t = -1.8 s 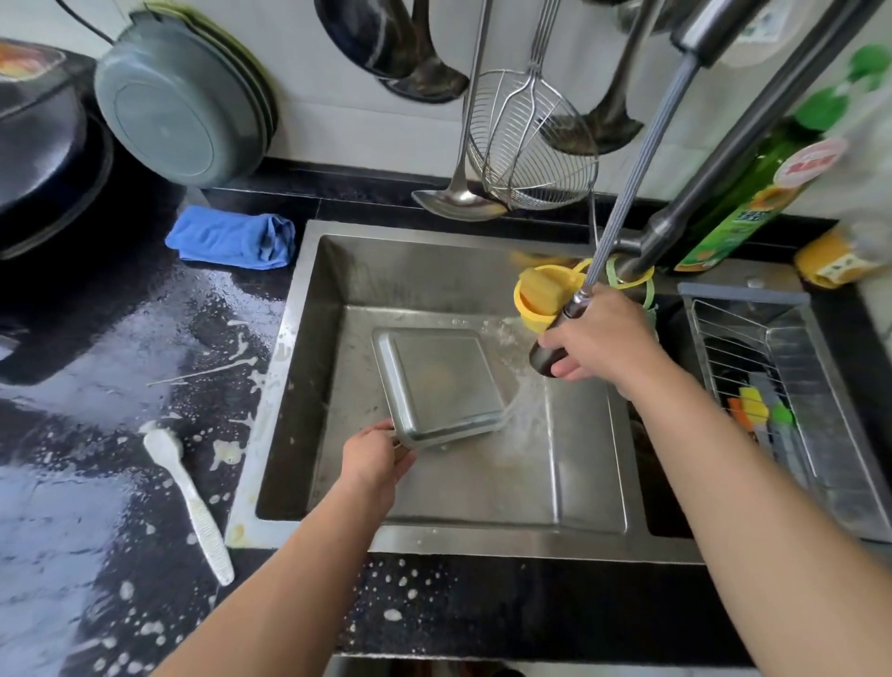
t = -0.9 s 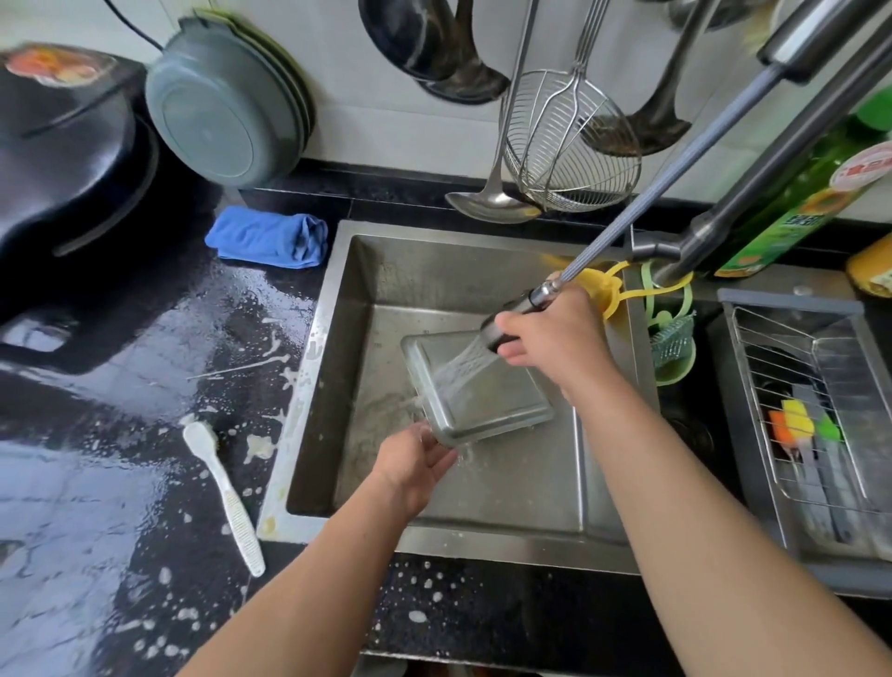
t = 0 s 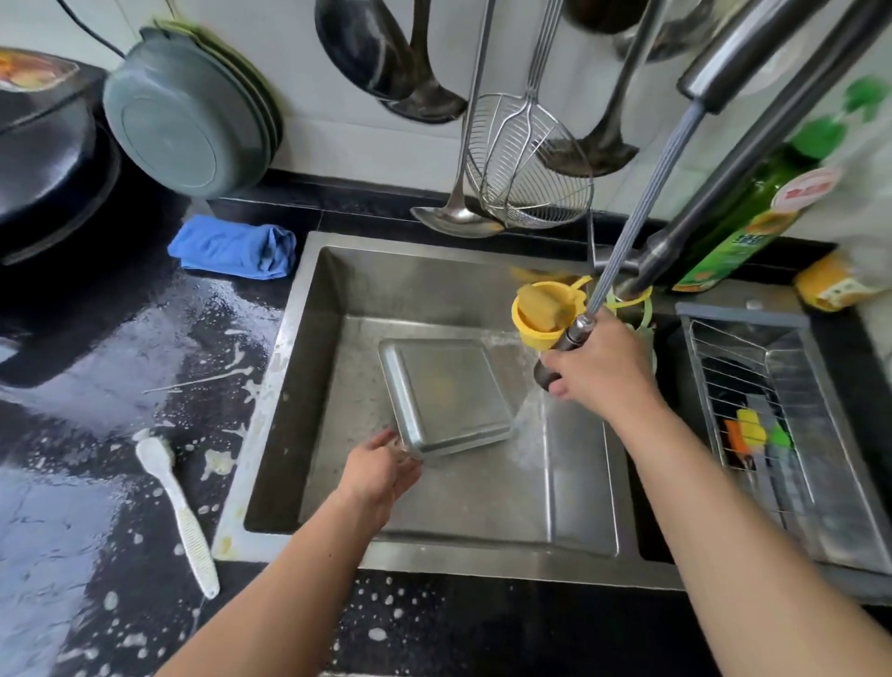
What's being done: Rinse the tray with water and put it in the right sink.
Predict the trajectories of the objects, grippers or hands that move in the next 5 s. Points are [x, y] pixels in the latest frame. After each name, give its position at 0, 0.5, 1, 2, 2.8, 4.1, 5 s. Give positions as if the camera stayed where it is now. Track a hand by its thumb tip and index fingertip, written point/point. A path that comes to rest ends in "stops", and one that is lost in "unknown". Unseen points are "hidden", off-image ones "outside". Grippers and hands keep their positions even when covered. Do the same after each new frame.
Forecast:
rectangular metal tray: [445, 395] [450, 389] [436, 400] [440, 380] [425, 423] [416, 431] [439, 416]
pull-out faucet spray head: [562, 356] [593, 342] [604, 336] [509, 373] [538, 324] [583, 343] [630, 225]
left hand: [407, 466]/[398, 435] [407, 433]/[421, 387] [384, 357]/[367, 384] [388, 379]/[398, 393] [352, 417]/[369, 426] [374, 408]/[367, 430] [397, 441]/[412, 433]
right hand: [538, 359]/[563, 334] [557, 347]/[580, 323] [566, 344]/[593, 326] [482, 375]/[502, 350] [519, 326]/[542, 308] [519, 344]/[541, 320] [501, 343]/[490, 336]

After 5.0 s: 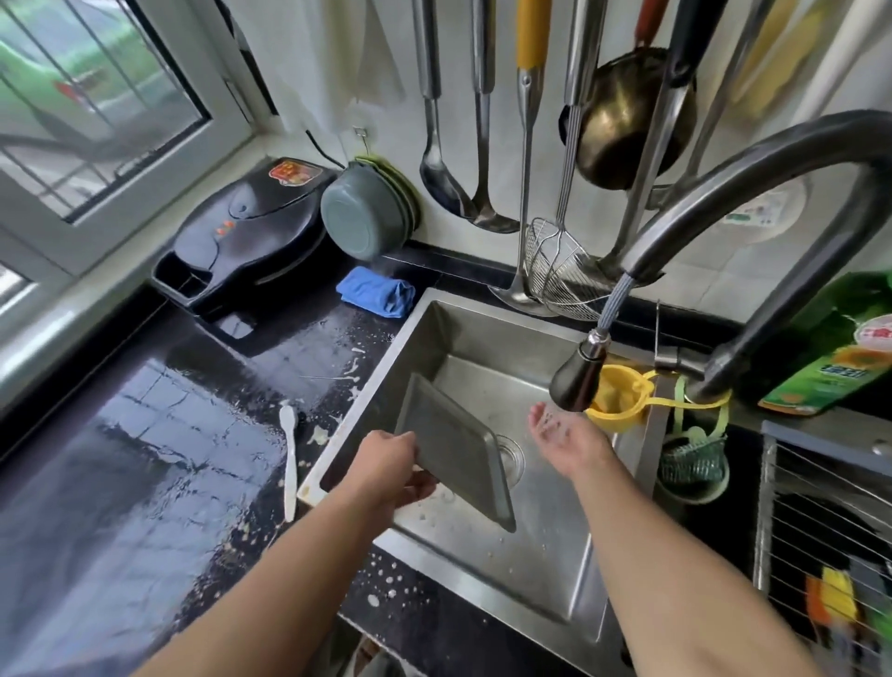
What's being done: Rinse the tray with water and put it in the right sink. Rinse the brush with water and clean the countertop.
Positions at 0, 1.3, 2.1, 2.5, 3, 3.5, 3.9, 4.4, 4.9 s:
rectangular metal tray: [456, 449] [462, 455] [583, 511] [783, 675] outside [839, 589] stops
white dish brush: [290, 461] [290, 461] [290, 461] [290, 461] [290, 461] [290, 461] [301, 439] [316, 415] [431, 423]
pull-out faucet spray head: [578, 373] [578, 373] [578, 373] [578, 373] [578, 373] [578, 373] [578, 373] [565, 330] [575, 333]
left hand: [416, 456]/[424, 453] [410, 447]/[426, 435] [461, 495]/[458, 492] [665, 540]/[684, 542] [818, 644]/[815, 606] [338, 561]/[323, 559] [298, 443]/[282, 452] [291, 442]/[287, 448] [432, 440]/[429, 436]
right hand: [549, 410]/[540, 401] [511, 482]/[513, 452] [648, 553]/[623, 535] outside outside [488, 554]/[479, 551] [481, 482]/[487, 457] [577, 313]/[583, 286] [562, 339]/[577, 292]

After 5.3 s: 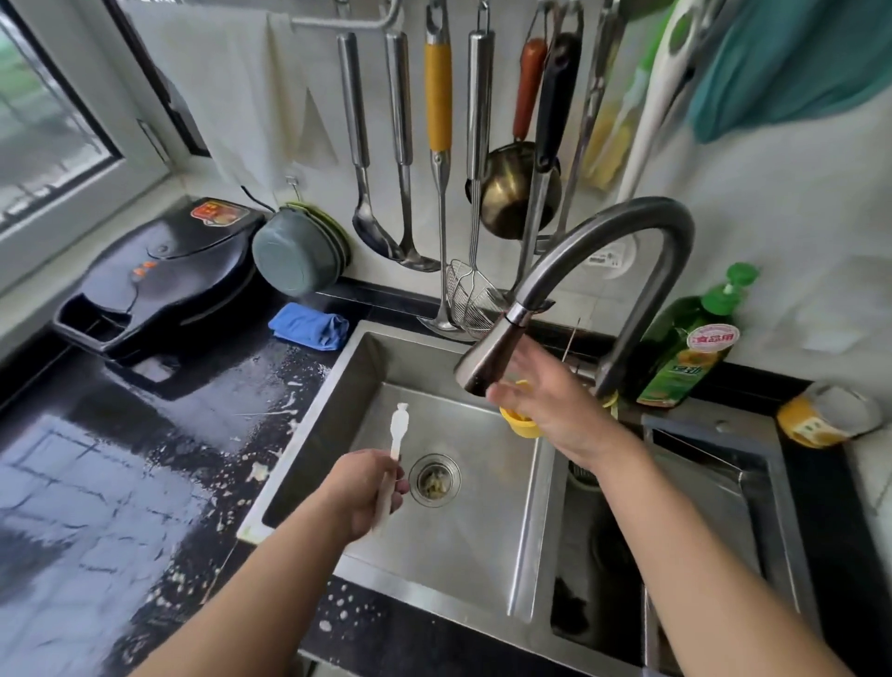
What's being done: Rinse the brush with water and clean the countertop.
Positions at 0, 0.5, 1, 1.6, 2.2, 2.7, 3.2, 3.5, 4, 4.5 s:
white dish brush: [393, 458] [398, 476] [403, 472] [403, 504] [412, 516] [437, 462] [441, 476] [431, 475] [442, 461] [418, 482]
pull-out faucet spray head: [489, 355] [493, 358] [494, 362] [442, 419] [451, 421] [467, 453] [456, 411] [460, 399] [458, 440] [465, 392]
left hand: [390, 472]/[397, 468] [382, 496]/[399, 481] [411, 478]/[413, 488] [407, 495]/[412, 490] [420, 502]/[420, 489] [442, 455]/[426, 439] [439, 477]/[440, 453] [436, 479]/[444, 470] [440, 465]/[453, 454] [411, 492]/[425, 489]
right hand: [480, 391]/[484, 336] [534, 377]/[557, 319] [490, 336]/[495, 328] [442, 407]/[449, 398] [450, 407]/[458, 400] [463, 435]/[471, 433] [459, 401]/[468, 392] [464, 390]/[472, 381] [464, 428]/[471, 426] [467, 383]/[477, 372]

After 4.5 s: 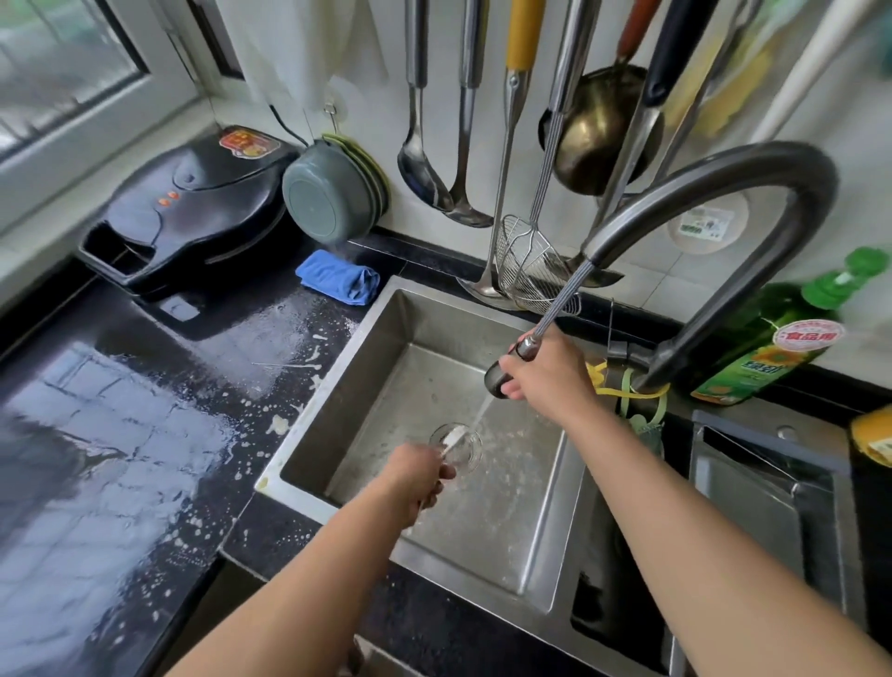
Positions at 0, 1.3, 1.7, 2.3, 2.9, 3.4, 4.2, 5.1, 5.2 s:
white dish brush: [442, 455] [565, 361] [556, 366] [547, 359] stops
pull-out faucet spray head: [509, 370] [536, 325] [536, 325] [536, 325] [552, 344] [491, 419] [476, 385] [540, 309] [540, 309]
thin metal faucet lever: [610, 324] [610, 324] [610, 324] [610, 324] [610, 324] [610, 324] [637, 308] hidden hidden
left hand: [434, 466]/[449, 464] [475, 327]/[486, 320] [447, 384]/[465, 398] [476, 379]/[485, 384] [575, 310]/[576, 297] [501, 406]/[503, 395] [482, 387]/[486, 389] [317, 325]/[327, 302] [328, 300]/[337, 271]
right hand: [508, 358]/[520, 347] [605, 351]/[591, 338] [572, 400]/[560, 390] [573, 432]/[564, 440] [486, 379]/[478, 373] [523, 447]/[507, 442] [610, 350]/[613, 328] [442, 488]/[430, 431] [442, 480]/[429, 433]

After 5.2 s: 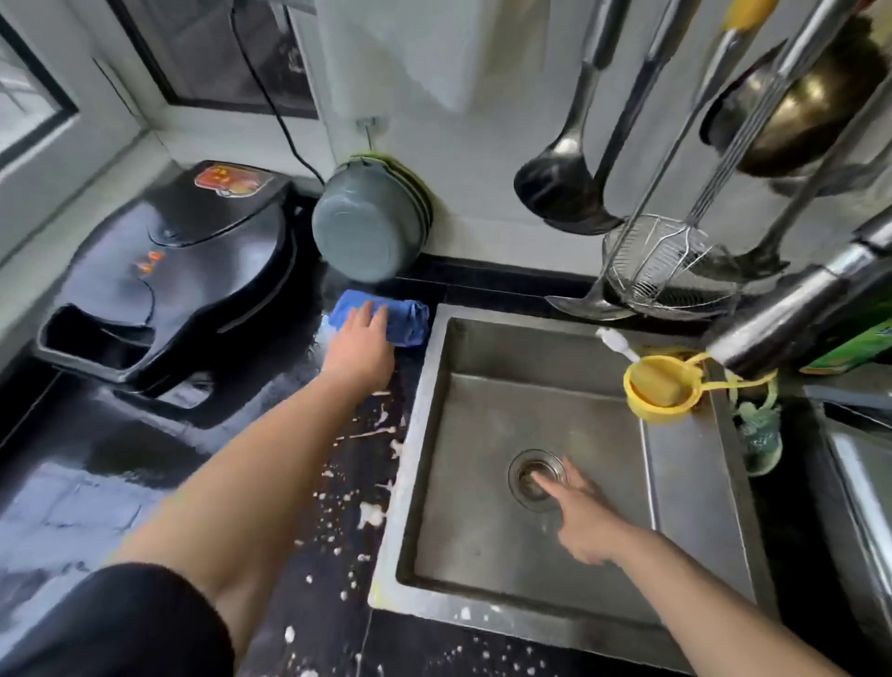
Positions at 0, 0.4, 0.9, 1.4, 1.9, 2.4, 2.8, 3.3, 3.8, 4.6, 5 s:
blue cloth: [383, 317] [389, 313] [594, 634] outside outside outside outside outside outside outside [324, 620]
left hand: [381, 346]/[379, 310] [364, 302]/[368, 314] [582, 577]/[627, 591] outside outside outside outside outside outside outside/[680, 667] outside/[271, 609]
right hand: [574, 527]/[532, 474] [579, 519]/[564, 489] [650, 609]/[595, 611] outside outside outside outside outside outside outside outside/[374, 593]

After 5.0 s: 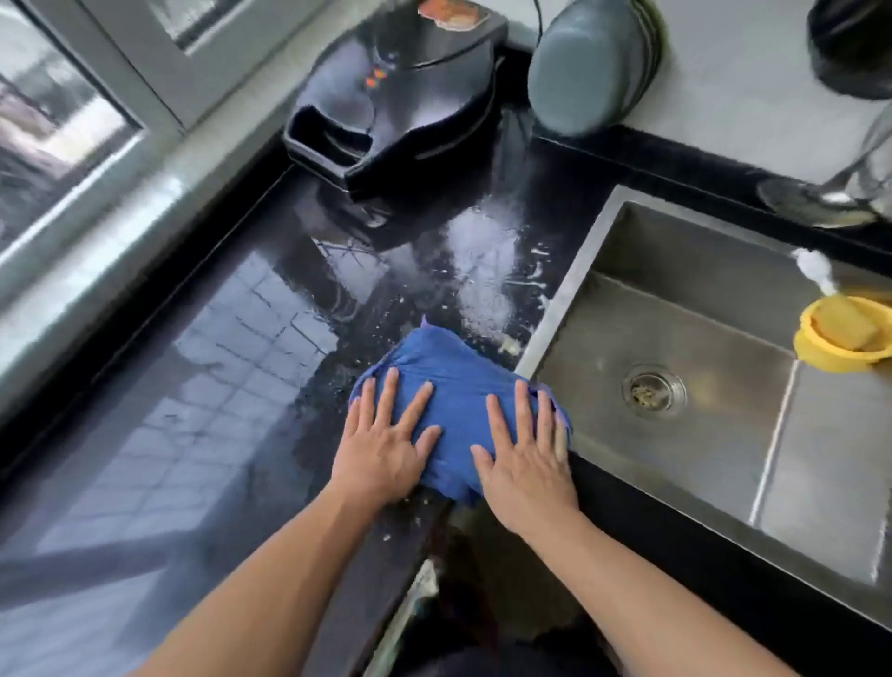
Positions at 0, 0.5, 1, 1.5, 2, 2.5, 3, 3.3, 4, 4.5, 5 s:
blue cloth: [456, 405] [392, 351] [437, 372] [360, 491] [354, 472] [327, 297] [425, 248] [436, 277] [481, 328] [581, 174] [536, 151]
left hand: [434, 429]/[420, 381] [387, 369]/[371, 334] [455, 482]/[421, 446] [308, 611]/[311, 615] [324, 523]/[275, 519] [288, 295]/[281, 266] [406, 235]/[421, 207] [404, 304]/[433, 294] [481, 333]/[460, 304] [575, 165]/[549, 143] [478, 188]/[492, 171]
right hand: [478, 451]/[497, 404] [409, 380]/[419, 330] [462, 370]/[473, 321] [398, 539]/[389, 484] [359, 469]/[382, 403] [339, 303]/[386, 262] [434, 253]/[478, 217] [459, 267]/[481, 235] [483, 369]/[514, 333] [609, 179]/[651, 174] [513, 160]/[545, 143]

